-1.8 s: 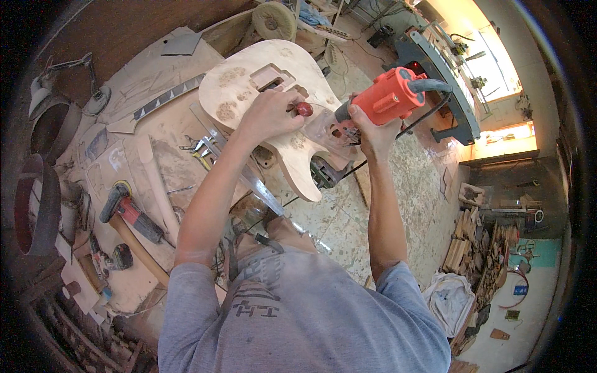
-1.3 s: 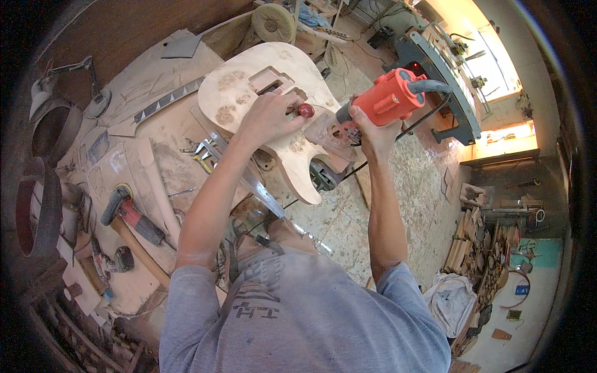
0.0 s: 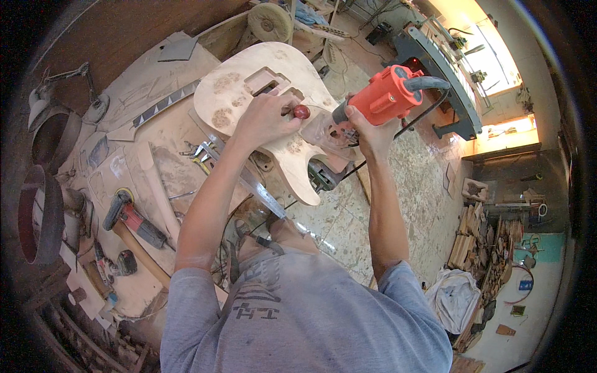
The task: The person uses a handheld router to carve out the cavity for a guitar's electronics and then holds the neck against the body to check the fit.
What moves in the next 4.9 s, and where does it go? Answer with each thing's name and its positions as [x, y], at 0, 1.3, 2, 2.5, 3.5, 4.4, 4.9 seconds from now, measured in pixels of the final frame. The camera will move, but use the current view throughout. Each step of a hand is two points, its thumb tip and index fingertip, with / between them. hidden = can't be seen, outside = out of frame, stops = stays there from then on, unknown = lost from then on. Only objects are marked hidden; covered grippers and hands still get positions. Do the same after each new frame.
right hand: [346, 108]/[371, 81] [343, 116]/[367, 88] [343, 109]/[366, 82] [344, 108]/[366, 81] [335, 116]/[359, 89] [333, 116]/[352, 95] [334, 115]/[360, 85]

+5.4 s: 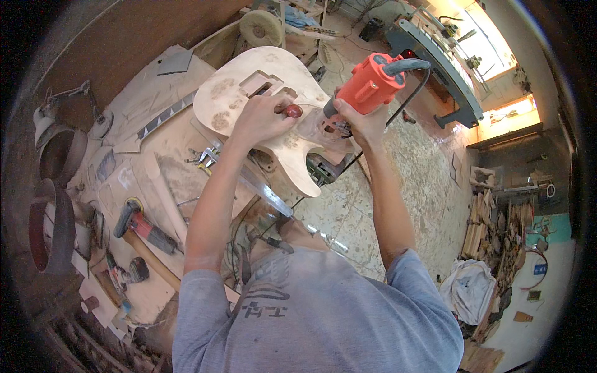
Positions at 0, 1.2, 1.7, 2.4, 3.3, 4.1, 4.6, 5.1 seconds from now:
orange handheld router: [363, 90] [364, 90] [370, 97] [381, 107] [388, 116] [389, 115] [383, 108] [374, 100]
left hand: [293, 117]/[289, 107] [299, 118]/[291, 110] [300, 126]/[296, 113] [308, 135]/[304, 120] [316, 142]/[315, 124] [315, 142]/[315, 125] [310, 132]/[307, 110] [306, 127]/[299, 100]
right hand: [334, 102]/[355, 74] [336, 102]/[353, 74] [343, 108]/[360, 81] [353, 119]/[371, 89] [363, 126]/[379, 102] [364, 126]/[380, 100] [356, 119]/[374, 91] [348, 112]/[364, 85]

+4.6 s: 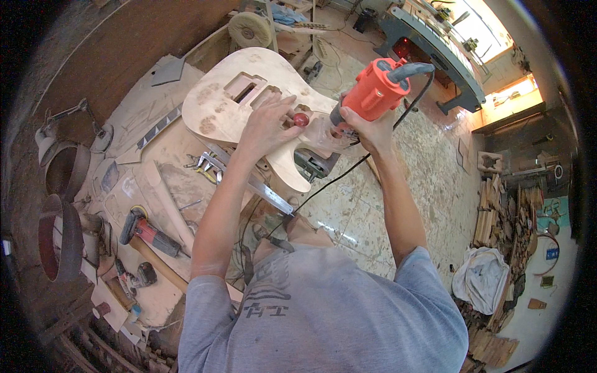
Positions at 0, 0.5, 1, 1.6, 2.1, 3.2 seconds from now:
orange handheld router: [369, 95] [359, 88] [351, 82] [345, 77] [342, 76] [480, 153]
unfinished wooden guitar body: [259, 107] [258, 107] [256, 107] [255, 106] [255, 107] [274, 109]
left hand: [299, 127]/[294, 106] [294, 123]/[285, 97] [287, 117]/[281, 91] [284, 115]/[281, 97] [282, 113]/[280, 97] [289, 180]/[256, 168]
right hand: [341, 110]/[358, 79] [331, 103]/[347, 74] [323, 98]/[339, 68] [316, 94]/[334, 60] [313, 94]/[329, 65] [471, 138]/[494, 138]

